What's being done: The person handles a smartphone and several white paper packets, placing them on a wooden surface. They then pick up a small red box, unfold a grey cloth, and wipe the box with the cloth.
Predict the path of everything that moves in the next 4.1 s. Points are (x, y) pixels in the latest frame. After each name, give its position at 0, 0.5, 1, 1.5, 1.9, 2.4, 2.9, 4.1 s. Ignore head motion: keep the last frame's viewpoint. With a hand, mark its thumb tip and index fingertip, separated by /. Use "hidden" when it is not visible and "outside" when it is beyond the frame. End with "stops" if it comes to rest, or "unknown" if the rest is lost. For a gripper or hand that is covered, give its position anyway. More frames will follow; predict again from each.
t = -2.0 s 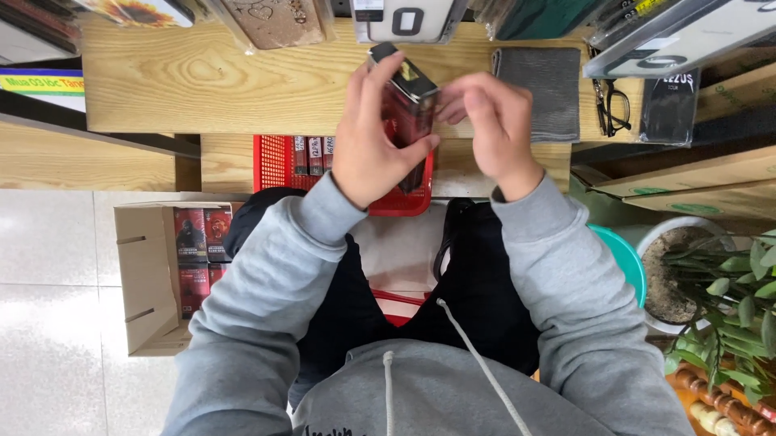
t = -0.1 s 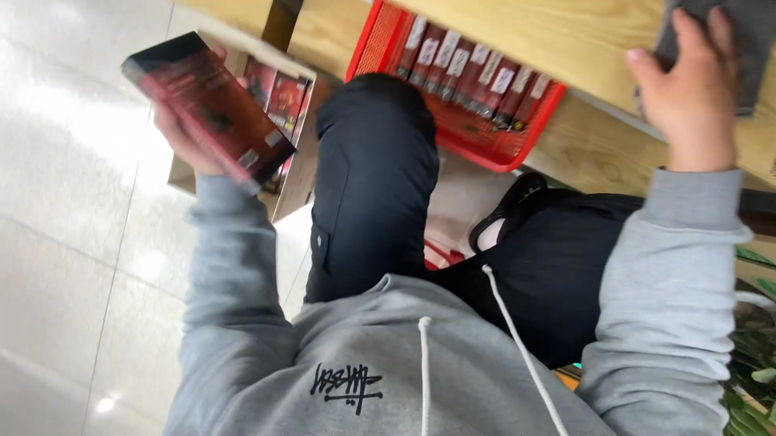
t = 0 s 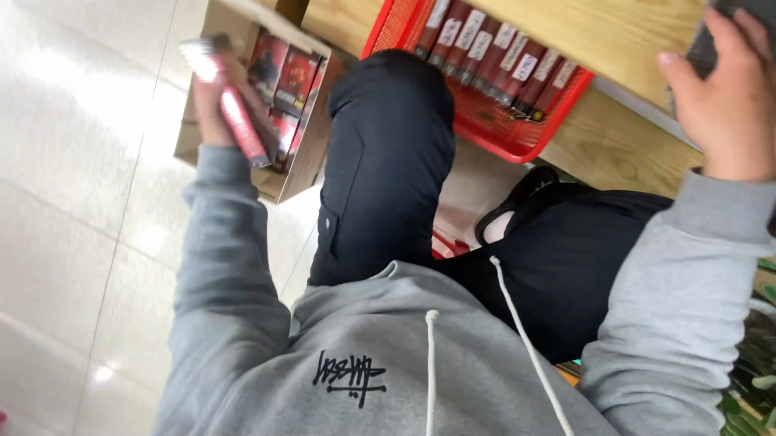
red and black small box: (235, 104) (284, 161) (267, 137) (277, 147) (291, 138) stops
left hand: (219, 82)/(227, 58) (304, 147)/(293, 138) (294, 146)/(257, 119) (312, 157)/(305, 140) (314, 156)/(313, 134) (320, 138)/(315, 127) (326, 130)/(332, 113) (427, 48)/(424, 44)
right hand: (668, 58)/(707, 12) (612, 170)/(620, 140) (603, 165)/(607, 135) (594, 157)/(599, 129) (593, 157)/(598, 129) (592, 159)/(599, 127) (592, 168)/(601, 131) (614, 174)/(620, 141)

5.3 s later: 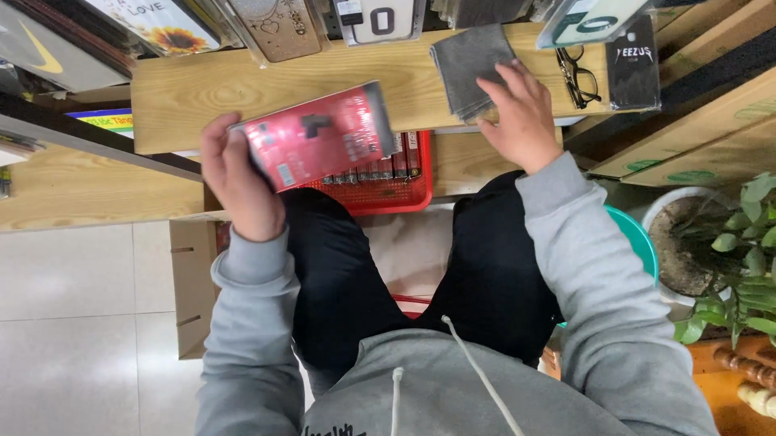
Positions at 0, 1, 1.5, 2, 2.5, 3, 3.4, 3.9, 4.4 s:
red and black small box: (318, 137) (366, 91) (359, 93) stops
grey cloth: (473, 68) (435, 123) (407, 147) (411, 150) (403, 125) (389, 109) (400, 109) (396, 114) (392, 111)
left hand: (235, 138)/(240, 122) (355, 117)/(348, 99) (403, 138)/(405, 127) (400, 140)/(412, 137) (329, 115)/(328, 123) (284, 106)/(282, 108) (290, 100)/(285, 96) (275, 98)/(277, 91) (270, 98)/(274, 92)
right hand: (482, 122)/(478, 85) (436, 90)/(448, 106) (410, 128)/(405, 120) (415, 133)/(419, 130) (464, 108)/(473, 111) (477, 100)/(475, 91) (491, 90)/(497, 85) (486, 96)/(499, 90) (492, 89)/(501, 99)

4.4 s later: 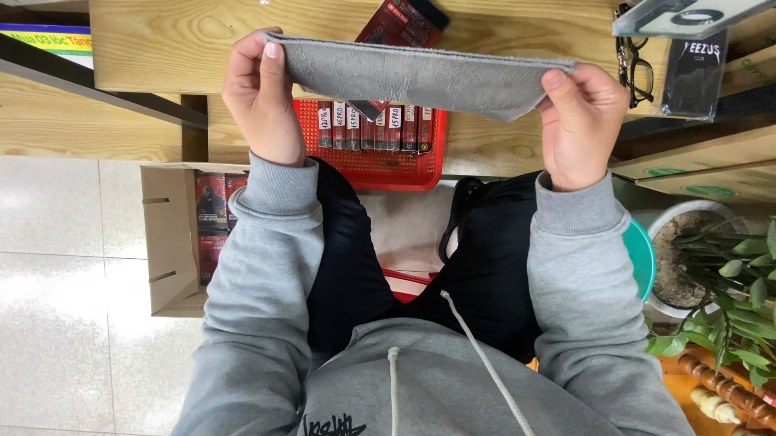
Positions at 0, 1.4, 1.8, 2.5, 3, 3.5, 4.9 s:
red and black small box: (400, 28) (400, 28) (400, 28) (400, 28) (400, 28) (400, 28) (424, 126)
grey cloth: (416, 78) (423, 137) (425, 137) (417, 148) (429, 150) (412, 133) (470, 122)
left hand: (272, 47)/(276, 39) (437, 129)/(425, 119) (431, 134)/(422, 115) (412, 126)/(399, 120) (403, 147)/(404, 113) (425, 136)/(418, 130) (406, 182)/(413, 100)
right hand: (547, 74)/(554, 88) (440, 131)/(436, 124) (435, 137)/(435, 127) (443, 150)/(446, 145) (461, 138)/(464, 127) (429, 139)/(432, 127) (472, 161)/(468, 98)

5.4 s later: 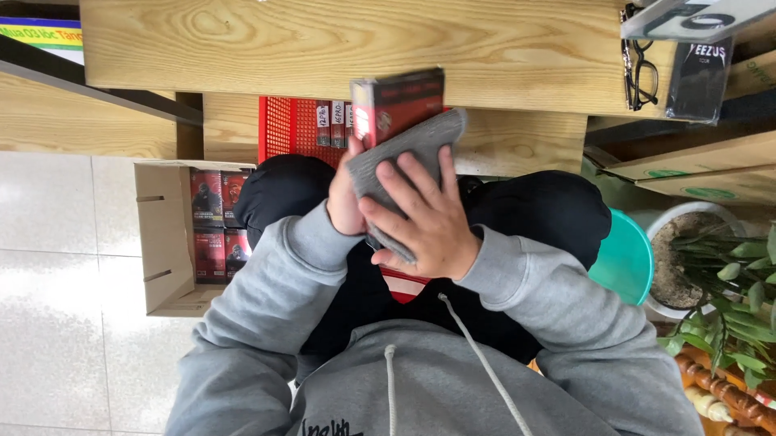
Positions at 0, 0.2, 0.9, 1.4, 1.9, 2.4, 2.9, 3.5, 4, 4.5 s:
red and black small box: (398, 119) (409, 213) (375, 130) (417, 186) (399, 46) (409, 167) (372, 70) (422, 168) (368, 40) (415, 118)
grey cloth: (400, 170) (449, 123) (383, 190) (470, 58) (388, 148) (457, 68) (379, 161) (454, 78) (391, 138) (438, 91)
left hand: (359, 148)/(414, 132) (392, 167)/(426, 153) (324, 116)/(365, 66) (389, 55)/(436, 7) (336, 32)/outside (401, 88)/(441, 71) (312, 40)/outside (426, 108)/(459, 76) (306, 19)/outside (410, 90)/(447, 30)
right hand: (371, 261)/(360, 203) (399, 226)/(399, 157) (354, 276)/(340, 226) (395, 172)/(405, 83) (360, 231)/(333, 177) (409, 160)/(418, 78) (354, 258)/(330, 205) (436, 150)/(455, 61) (380, 239)/(353, 172) (386, 186)/(390, 113)

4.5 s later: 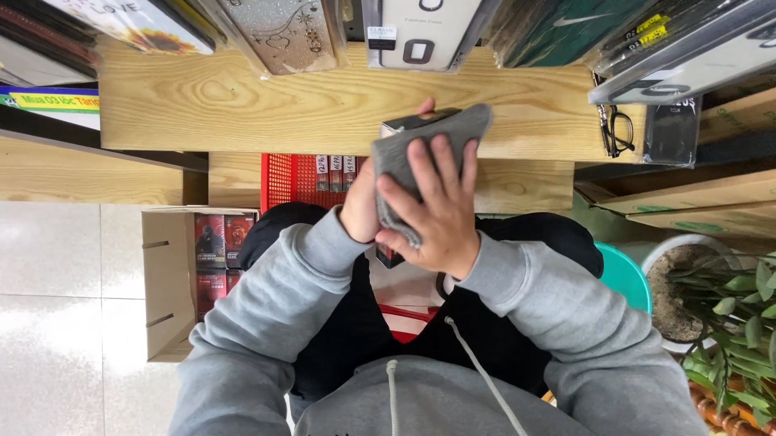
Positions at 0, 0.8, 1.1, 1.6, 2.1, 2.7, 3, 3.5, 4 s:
red and black small box: (403, 188) (429, 160) (429, 164) (421, 186) (429, 165) (430, 171) (423, 205) (417, 177) (416, 198)
grey cloth: (424, 160) (483, 172) (477, 178) (455, 191) (448, 213) (457, 226) (467, 192) (447, 215) (464, 185)
left hand: (398, 159)/(430, 106) (434, 213)/(429, 119) (429, 222)/(425, 123) (441, 230)/(435, 134) (443, 227)/(440, 140) (446, 227)/(443, 149) (435, 243)/(427, 182) (442, 230)/(434, 163) (429, 234)/(434, 168)
right hand: (379, 244)/(381, 181) (530, 192)/(475, 119) (541, 180)/(476, 116) (479, 251)/(443, 150) (477, 314)/(406, 232) (467, 295)/(407, 227) (488, 224)/(438, 160) (467, 290)/(413, 230) (489, 194)/(442, 136)

